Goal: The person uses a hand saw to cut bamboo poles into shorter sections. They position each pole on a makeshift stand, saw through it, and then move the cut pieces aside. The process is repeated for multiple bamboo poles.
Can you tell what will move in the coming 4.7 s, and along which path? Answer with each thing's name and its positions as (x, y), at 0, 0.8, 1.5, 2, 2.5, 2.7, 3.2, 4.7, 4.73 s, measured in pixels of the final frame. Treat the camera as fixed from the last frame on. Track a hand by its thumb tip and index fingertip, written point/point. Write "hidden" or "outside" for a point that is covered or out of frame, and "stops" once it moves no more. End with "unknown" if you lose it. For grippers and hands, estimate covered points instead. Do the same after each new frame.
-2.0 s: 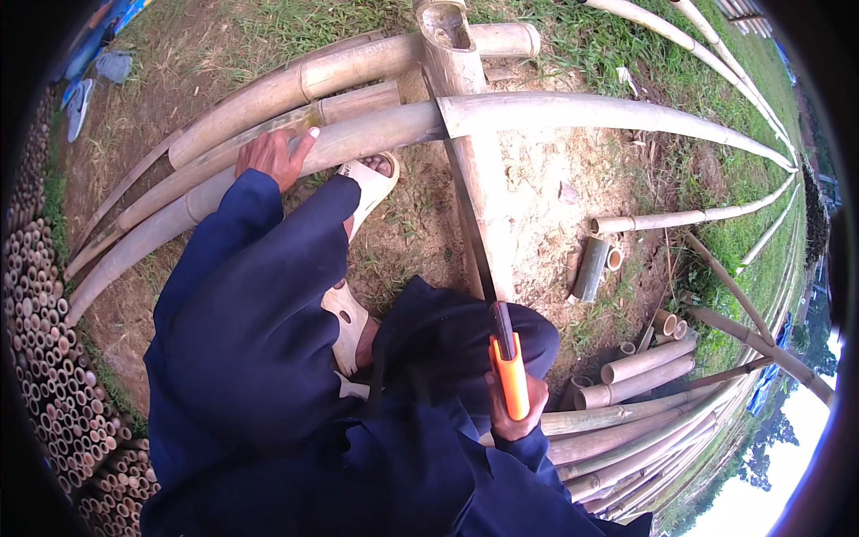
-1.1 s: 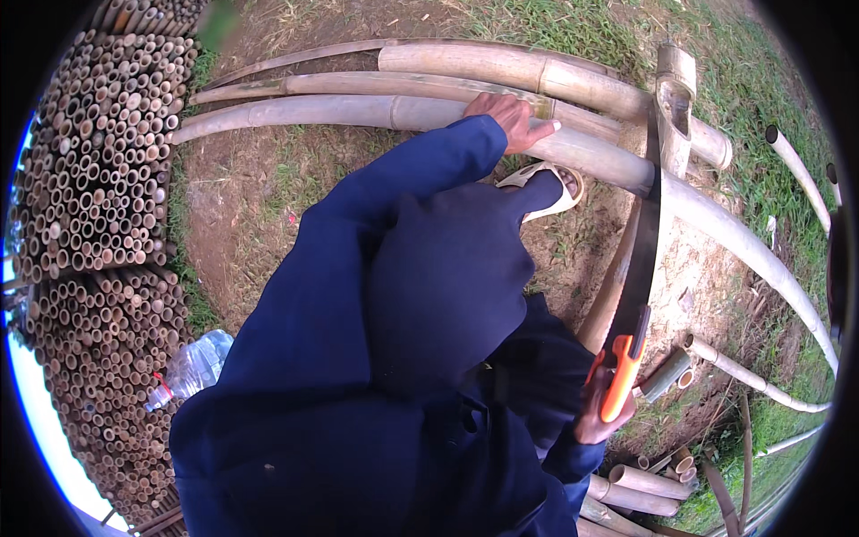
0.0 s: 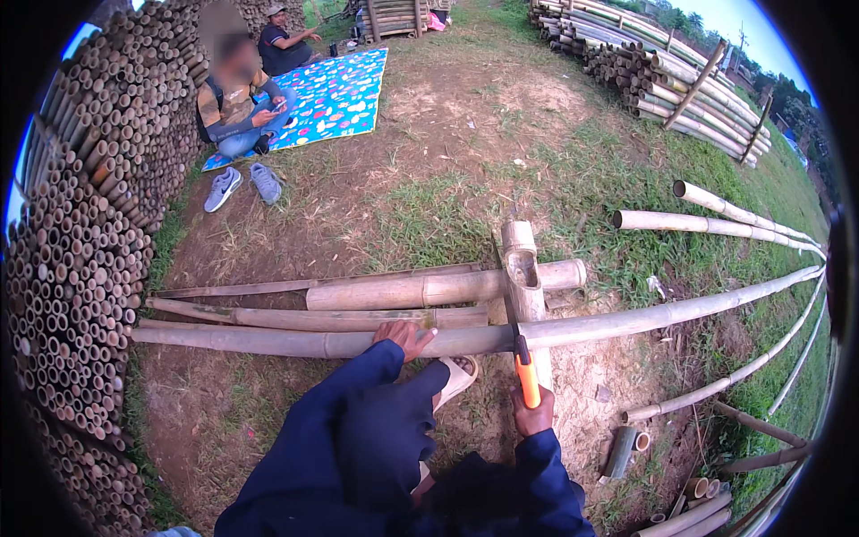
hand saw with orange handle: (521, 349) (525, 349) (522, 364) (520, 350) (521, 357) (534, 434) (531, 438) (533, 466) (532, 459)
pale grey bamboo pole section: (326, 345) (329, 344) (325, 345) (345, 345) (355, 340) (358, 341) (346, 342) stops
right hand: (513, 390)/(518, 396) (513, 389)/(518, 395) (515, 409)/(520, 408) (514, 396)/(520, 402) (512, 403)/(517, 408) (521, 473)/(528, 463) (523, 477)/(530, 465) stops

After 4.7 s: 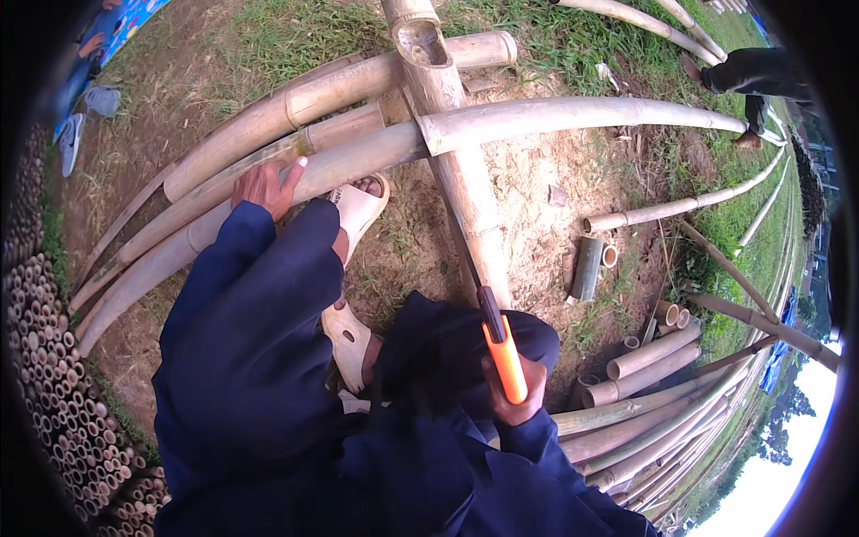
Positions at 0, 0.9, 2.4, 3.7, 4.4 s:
hand saw with orange handle: (489, 306) (478, 291) (486, 281) (441, 159) (484, 300)
right hand: (483, 344)/(485, 321) (472, 353)/(475, 334) (486, 343)/(491, 320) (442, 229)/(449, 229) (483, 357)/(486, 334)

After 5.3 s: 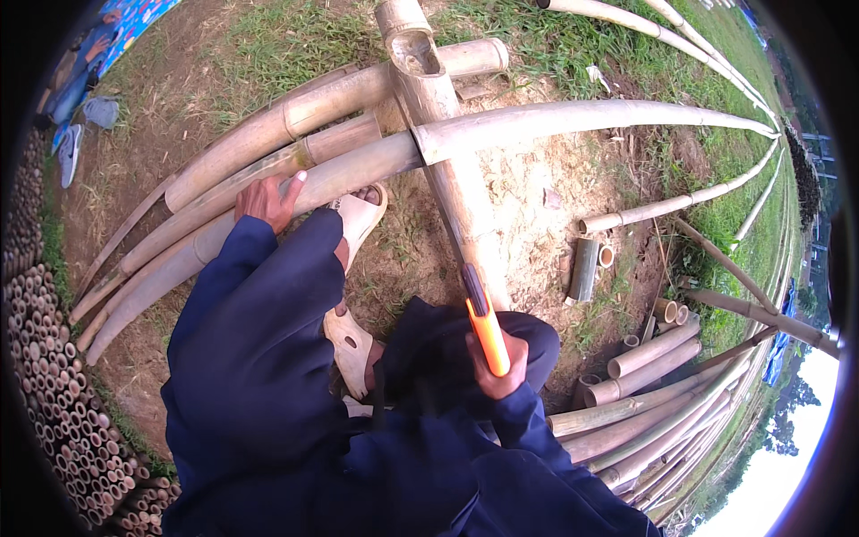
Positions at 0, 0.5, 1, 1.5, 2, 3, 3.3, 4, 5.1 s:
hand saw with orange handle: (472, 285) (483, 308) (487, 322) (488, 330) (489, 327) (487, 314) (469, 247) (471, 253) (618, 378)
pale grey bamboo pole section: (231, 226) (232, 225) (232, 223) (235, 223) (233, 224) (236, 227) (242, 221) (239, 224) (224, 250)
right hand: (472, 337)/(471, 316) (480, 355)/(483, 332) (483, 353)/(483, 337) (485, 374)/(486, 358) (488, 364)/(486, 352) (483, 350)/(482, 336) (467, 301)/(472, 303) (470, 308)/(474, 306) (582, 416)/(575, 425)

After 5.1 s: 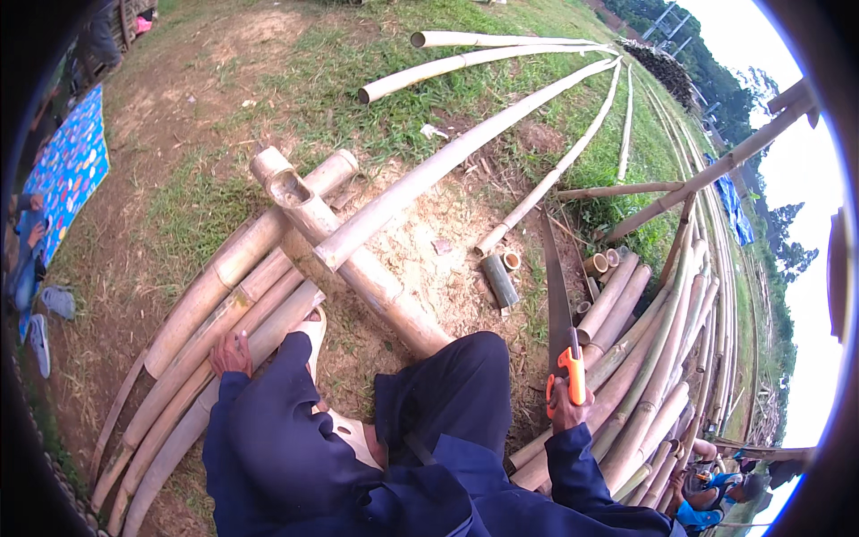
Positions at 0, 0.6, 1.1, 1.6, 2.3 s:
hand saw with orange handle: (562, 333) (546, 329) (505, 340) (502, 332) (519, 323)
pale grey bamboo pole section: (208, 400) (296, 333) stops
left hand: (242, 334)/(235, 339) (202, 333)/(216, 331) (204, 412)/(221, 376) (192, 500)/(220, 449) (236, 455)/(222, 431)
right hand: (558, 380)/(558, 390) (529, 373)/(535, 370) (476, 381)/(479, 375) (474, 377)/(472, 371) (503, 370)/(505, 362)

